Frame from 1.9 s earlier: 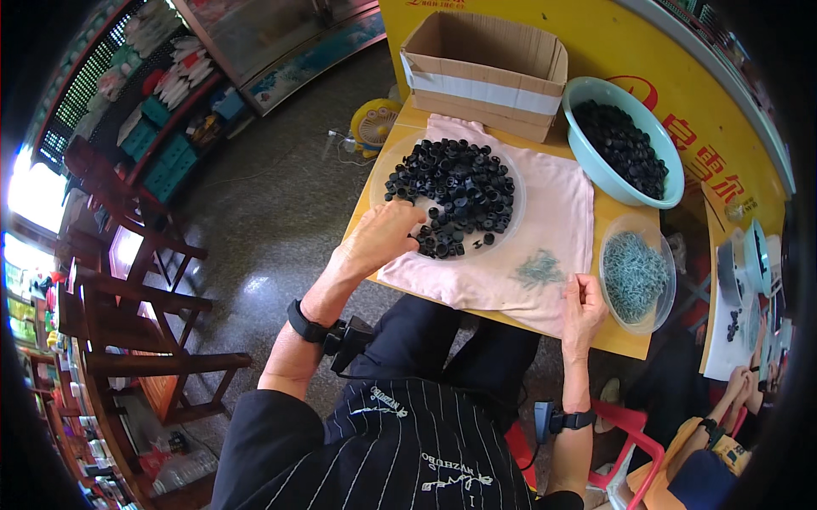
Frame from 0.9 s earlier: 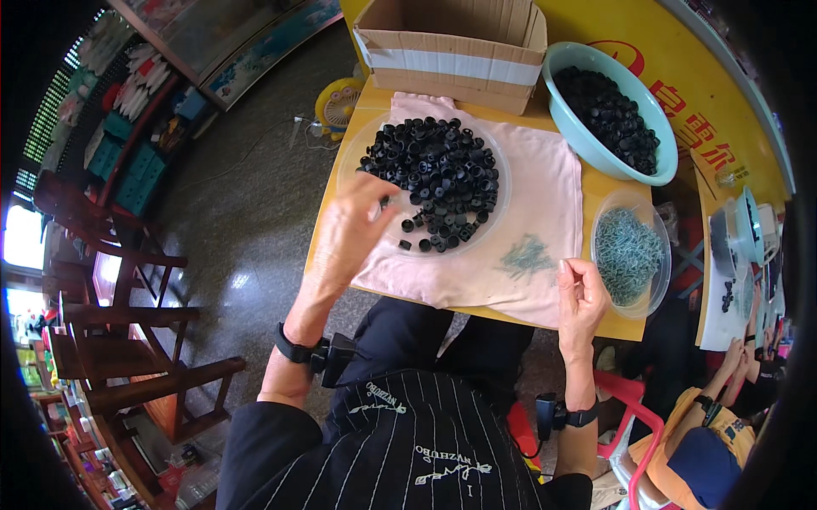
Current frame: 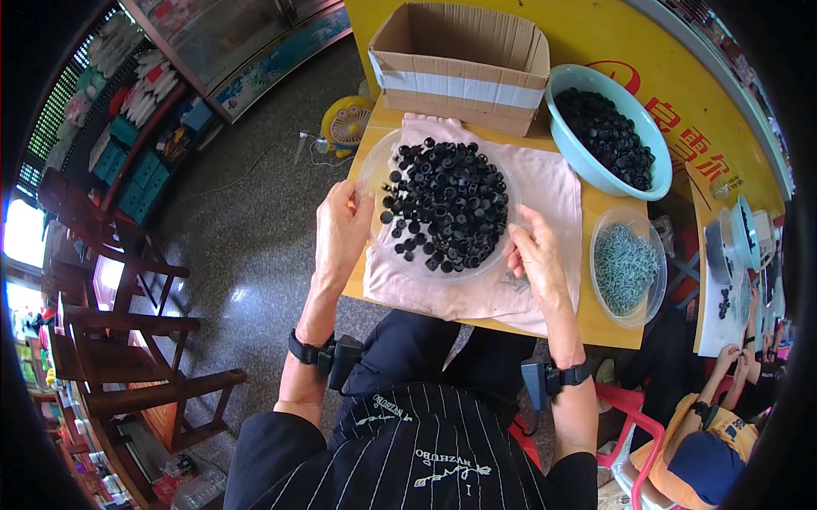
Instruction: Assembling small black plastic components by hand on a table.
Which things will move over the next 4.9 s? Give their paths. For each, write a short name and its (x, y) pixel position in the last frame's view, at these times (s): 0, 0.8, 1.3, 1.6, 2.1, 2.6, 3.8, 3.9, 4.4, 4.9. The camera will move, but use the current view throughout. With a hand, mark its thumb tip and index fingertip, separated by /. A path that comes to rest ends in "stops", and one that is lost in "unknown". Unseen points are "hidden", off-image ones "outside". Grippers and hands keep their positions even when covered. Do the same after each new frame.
handful of black caps: hidden hidden hidden (439, 243) (440, 242) (440, 236) (554, 226) (556, 229) (552, 236) (547, 232)
left hand: (371, 194)/(366, 196) (375, 191)/(361, 173) (416, 265)/(419, 230) (415, 258)/(425, 217) (427, 267)/(433, 214) (442, 261)/(442, 216) (547, 231)/(554, 215) (542, 233)/(549, 218) (539, 242)/(560, 215) (469, 285)/(481, 257)
right hand: (512, 226)/(515, 208) (512, 245)/(525, 224) (469, 271)/(489, 253) (446, 269)/(470, 239) (449, 269)/(465, 233) (449, 255)/(455, 225) (550, 235)/(549, 220) (550, 239)/(551, 225) (561, 247)/(559, 222) (569, 226)/(567, 210)

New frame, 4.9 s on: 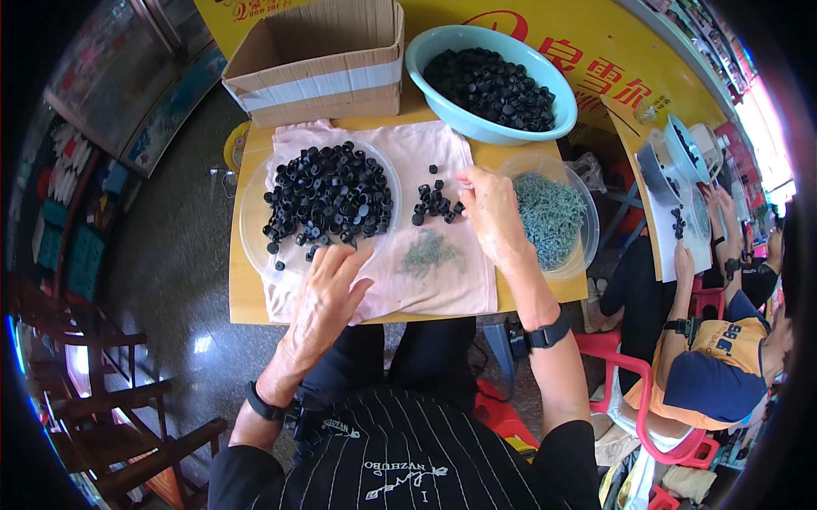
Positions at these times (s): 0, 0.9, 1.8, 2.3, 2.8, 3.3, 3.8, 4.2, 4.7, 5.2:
small black plastic wheel: hidden (441, 242) (448, 311) (452, 299) (455, 295) (458, 293) (449, 301) (496, 273) (503, 266) (476, 294)
small metal pin: hidden hidden hidden hidden (409, 269) (445, 293) (444, 304) (488, 272) (494, 267) (465, 296)
left hand: (367, 283)/(369, 253) (406, 294)/(407, 270) (413, 303)/(413, 297) (401, 282)/(402, 276) (399, 285)/(403, 270) (436, 303)/(432, 292) (436, 315)/(435, 305) (463, 258)/(462, 238) (456, 217)/(459, 201) (454, 297)/(457, 271)
right hand: (465, 191)/(458, 175) (444, 252)/(443, 237) (451, 322)/(454, 306) (455, 308)/(459, 295) (459, 302)/(457, 291) (469, 299)/(455, 285) (459, 307)/(447, 294) (505, 280)/(499, 265) (509, 274)/(505, 260) (476, 306)/(477, 282)

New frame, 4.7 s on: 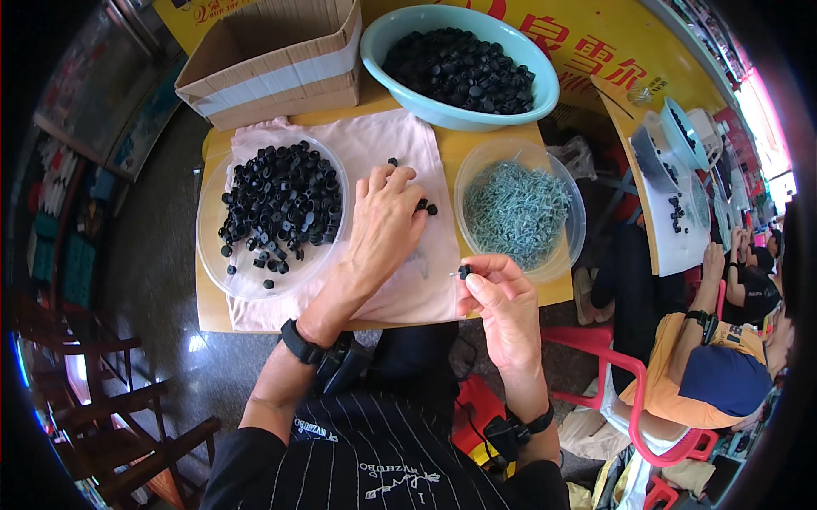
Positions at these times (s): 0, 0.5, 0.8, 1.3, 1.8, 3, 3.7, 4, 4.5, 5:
small black plastic wheel: (465, 272) (424, 309) (416, 305) (409, 302) (394, 308) (397, 306) (393, 307) (386, 300) (374, 299) (386, 297)
small metal pin: (454, 273) (411, 311) (404, 312) (398, 310) (384, 312) (390, 307) hidden hidden hidden (375, 300)
black plastic cap: hidden (408, 288) (387, 299) (377, 313) (373, 308) (379, 308) (383, 307) (374, 302) (360, 299) (355, 298)
left hand: (419, 215)/(421, 197) (405, 310)/(408, 280) (379, 318)/(379, 285) (366, 329)/(369, 302) (359, 324)/(365, 296) (365, 319)/(371, 292) (371, 323)/(371, 293) (366, 318)/(363, 292) (348, 312)/(347, 284) (348, 313)/(347, 288)
right hand: (471, 281)/(468, 264) (425, 322)/(424, 296) (426, 314)/(420, 287) (425, 307)/(412, 287) (402, 321)/(401, 298) (406, 322)/(401, 296) (398, 320)/(398, 299) (395, 309)/(388, 291) (386, 308)/(377, 287) (403, 304)/(390, 284)

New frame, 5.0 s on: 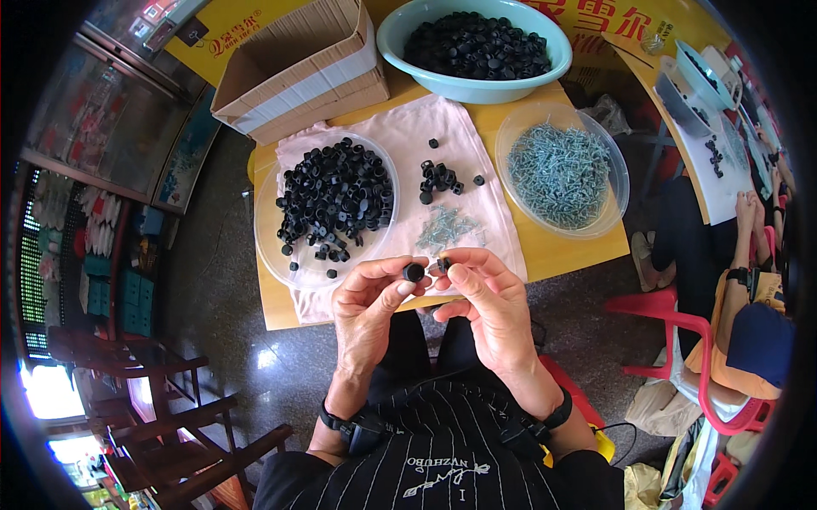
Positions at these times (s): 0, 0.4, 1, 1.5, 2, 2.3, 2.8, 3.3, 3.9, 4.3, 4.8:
black plastic cap: (414, 272) (422, 274) (437, 276) (437, 276) (437, 280) (438, 279) (442, 278) (452, 268) hidden hidden hidden
small black plastic wheel: (479, 180) (479, 180) (479, 180) (479, 180) (479, 180) (479, 180) (479, 180) (479, 180) (479, 180) (478, 184) (492, 226)
left hand: (408, 287)/(404, 263) (414, 289)/(409, 263) (428, 290)/(427, 265) (429, 291)/(431, 265) (429, 293)/(431, 270) (430, 294)/(433, 271) (435, 289)/(433, 274) (446, 277)/(448, 262) (452, 260)/(458, 248) (450, 279)/(458, 265) (460, 302)/(464, 298)
right hand: (460, 269)/(446, 253) (447, 280)/(442, 261) (453, 285)/(450, 264) (461, 284)/(451, 266) (460, 287)/(446, 271) (460, 284)/(446, 268) (450, 287)/(443, 257) (461, 278)/(456, 255) (500, 83)/(505, 67) (489, 194)/(484, 177) (472, 308)/(464, 292)

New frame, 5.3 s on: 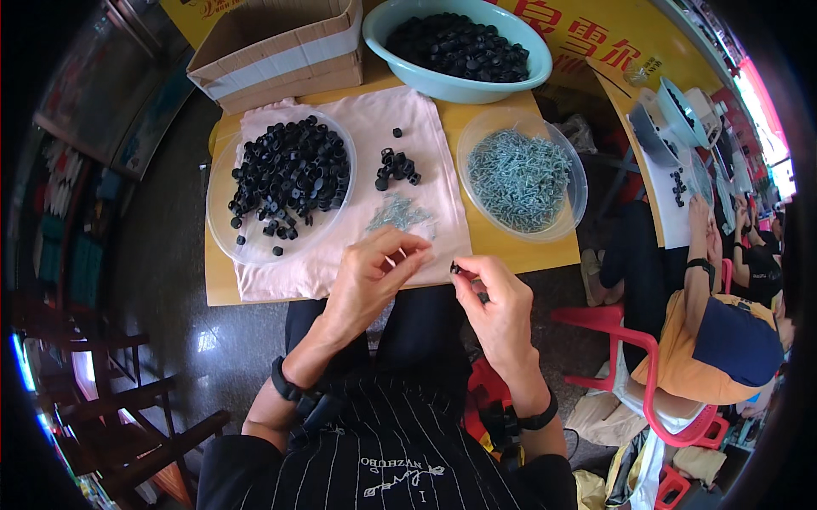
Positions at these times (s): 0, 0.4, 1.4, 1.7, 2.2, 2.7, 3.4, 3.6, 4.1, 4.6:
small black plastic wheel: (456, 268) (449, 256) (446, 244) (440, 250) (440, 259) (449, 245) (441, 254) (459, 237) (430, 255) (409, 260)
small metal pin: hidden hidden (429, 248) (431, 254) (433, 262) (432, 260) (431, 257) (448, 242) (419, 261) (405, 263)
black plastic cap: hidden hidden hidden hidden hidden hidden hidden (415, 208) (397, 264) (390, 268)
left hand: (427, 264)/(426, 259) (435, 239)/(426, 234) (418, 241)/(419, 241) (424, 257)/(422, 257) (421, 270)/(419, 261) (424, 251)/(429, 234) (402, 183)/(403, 166) (407, 224)/(402, 198) (387, 278)/(384, 252) (376, 284)/(378, 256)
right hand: (453, 283)/(458, 264) (458, 271)/(456, 259) (459, 248)/(446, 237) (454, 254)/(441, 242) (451, 262)/(443, 251) (458, 251)/(450, 241) (448, 261)/(441, 250) (465, 252)/(460, 229) (441, 265)/(433, 236) (423, 274)/(415, 247)

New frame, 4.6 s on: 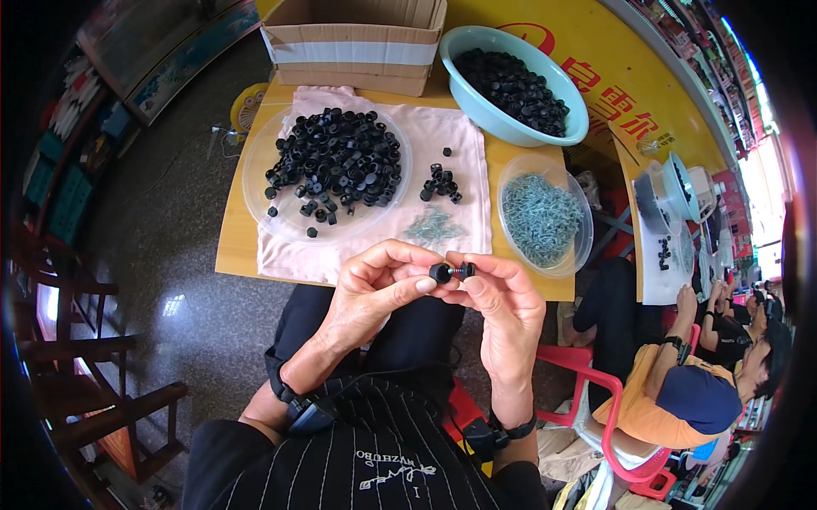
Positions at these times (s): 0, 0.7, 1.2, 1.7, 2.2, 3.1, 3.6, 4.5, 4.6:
small black plastic wheel: (467, 269) (444, 275) (444, 274) (447, 275) (459, 274) (467, 260) hidden hidden hidden
black plastic cap: (440, 273) (428, 275) (436, 275) (440, 276) (452, 276) (462, 260) hidden hidden hidden
left hand: (425, 285)/(430, 260) (414, 287)/(416, 262) (422, 289)/(427, 269) (427, 289)/(432, 272) (439, 287)/(444, 272) (455, 270)/(457, 261) (439, 253)/(448, 249) (429, 266)/(432, 258) (427, 262)/(431, 253)
right hand: (475, 283)/(469, 259) (442, 291)/(449, 267) (443, 291)/(451, 265) (456, 287)/(459, 263) (457, 290)/(466, 263) (465, 273)/(473, 247) (555, 106)/(566, 100) (457, 213)/(466, 200) (458, 221)/(467, 207)

